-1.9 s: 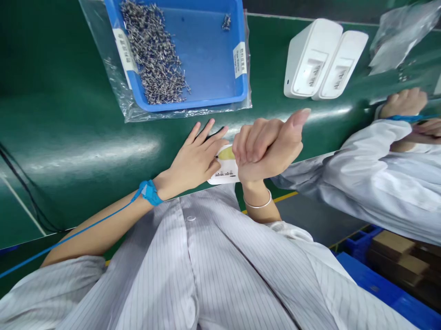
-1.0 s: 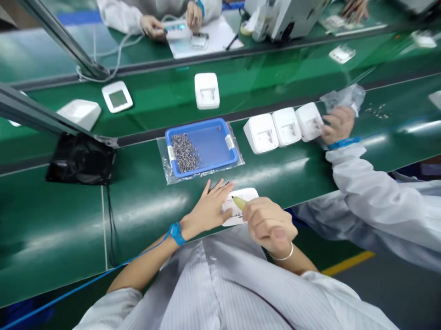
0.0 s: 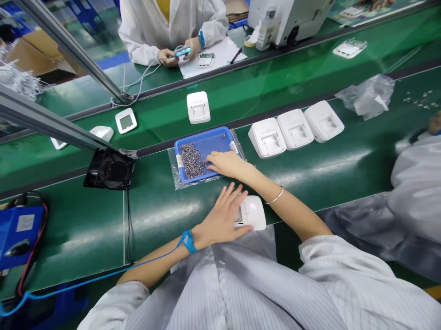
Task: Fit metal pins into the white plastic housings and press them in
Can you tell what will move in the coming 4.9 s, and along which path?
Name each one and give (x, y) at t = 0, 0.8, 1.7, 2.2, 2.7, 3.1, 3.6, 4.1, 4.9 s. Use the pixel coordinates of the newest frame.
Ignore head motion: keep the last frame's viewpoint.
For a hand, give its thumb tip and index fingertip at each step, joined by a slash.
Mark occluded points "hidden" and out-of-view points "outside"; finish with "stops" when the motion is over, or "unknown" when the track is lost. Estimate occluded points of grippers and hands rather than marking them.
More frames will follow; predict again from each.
white plastic housing: (248, 214) (246, 216) (144, 124) (135, 129) stops
white plastic housing: (198, 107) (198, 107) (198, 107) (169, 109) (210, 157) (231, 200) (222, 199) (225, 198) (231, 196)
left hand: (253, 230)/(247, 193) (257, 237)/(258, 199) (159, 132)/(137, 126) (182, 123)/(162, 118) (212, 185)/(197, 142) (231, 227)/(223, 185) (213, 203)/(216, 200) (216, 215)/(219, 216) (223, 215)/(222, 187)
right hand: (209, 166)/(208, 162) (216, 162)/(211, 160) (213, 159)/(213, 158) (212, 161)/(217, 157) (219, 155)/(221, 153) (221, 154)/(222, 153) (220, 200)/(218, 200) (231, 216)/(222, 212) (219, 202)/(223, 203)

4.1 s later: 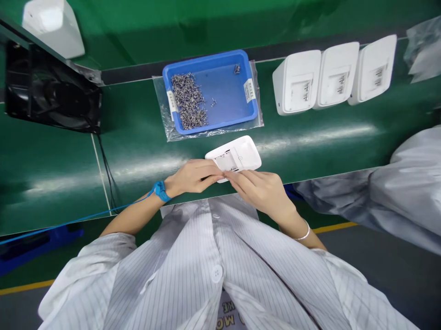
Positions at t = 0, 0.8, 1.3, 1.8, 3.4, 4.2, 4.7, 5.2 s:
white plastic housing: (234, 158) (237, 156) (237, 157) (231, 163) (239, 163) (104, 39) stops
white plastic housing: hidden hidden (338, 134) (338, 134) (338, 134) (351, 131) (225, 182) (228, 176)
left hand: (222, 177)/(224, 178) (226, 176)/(229, 144) (227, 175)/(230, 144) (227, 159)/(231, 142) (249, 187)/(256, 141) (198, 109)/(196, 72) (219, 174)/(227, 160) (221, 168)/(227, 160)
right hand: (237, 179)/(228, 173) (223, 161)/(225, 163) (223, 162)/(226, 165) unknown

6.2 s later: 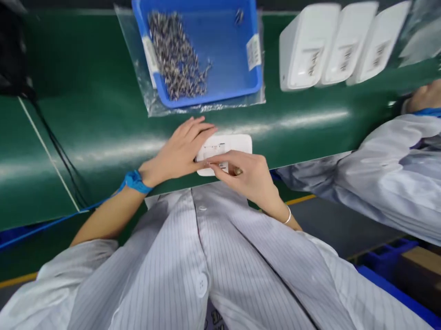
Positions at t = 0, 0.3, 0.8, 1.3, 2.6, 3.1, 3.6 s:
white plastic housing: (225, 152) (227, 147) (229, 140) (233, 141) (232, 142) (234, 142) (232, 147)
left hand: (217, 165)/(220, 129) (220, 166)/(225, 133) (226, 161)/(228, 134) (225, 163)/(223, 132) (223, 162)/(225, 130) (223, 160)/(224, 129) (218, 147)/(224, 126)
right hand: (215, 164)/(209, 160) (220, 151)/(220, 150) (221, 145)/(223, 145) (220, 147)/(222, 146) (220, 147)/(220, 151) (223, 147)/(222, 147) (254, 116)/(222, 116)

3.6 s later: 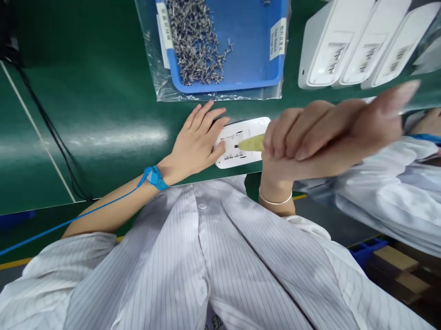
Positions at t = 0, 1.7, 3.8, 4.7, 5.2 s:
white plastic housing: (363, 119) (363, 119) hidden (355, 111) (234, 116)
right hand: (280, 109)/(237, 107) (233, 35)/(225, 34) unknown

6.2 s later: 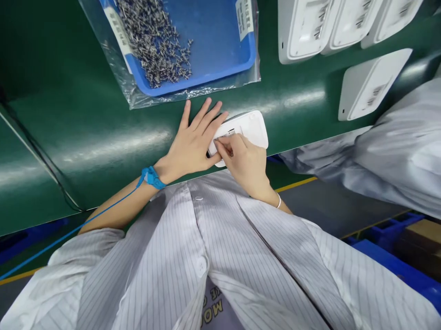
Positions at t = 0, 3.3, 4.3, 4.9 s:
white plastic housing: (239, 135) (247, 141) hidden hidden
white plastic housing: (372, 84) (372, 84) (328, 92) (233, 135)
left hand: (222, 151)/(230, 114) (248, 159)/(249, 108) (210, 125)/(205, 84) (226, 158)/(235, 125)
right hand: (218, 141)/(222, 145) (264, 70)/(250, 116) (319, 112)/(310, 115) (227, 146)/(220, 146)

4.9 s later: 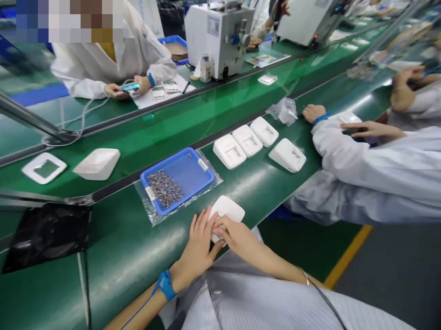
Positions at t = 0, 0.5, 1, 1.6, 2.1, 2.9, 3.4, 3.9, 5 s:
white plastic housing: (226, 215) (234, 209) (231, 209) (230, 207) (231, 210) (230, 212) (231, 215) (230, 218) (231, 214)
left hand: (223, 238)/(217, 211) (230, 231)/(221, 200) (232, 233)/(223, 203) (233, 233)/(224, 203) unknown
right hand: (217, 227)/(214, 229) (225, 219)/(226, 221) (225, 217)/(228, 217) (221, 216)/(225, 216) (222, 216)/(227, 216) (220, 217)/(226, 220) unknown

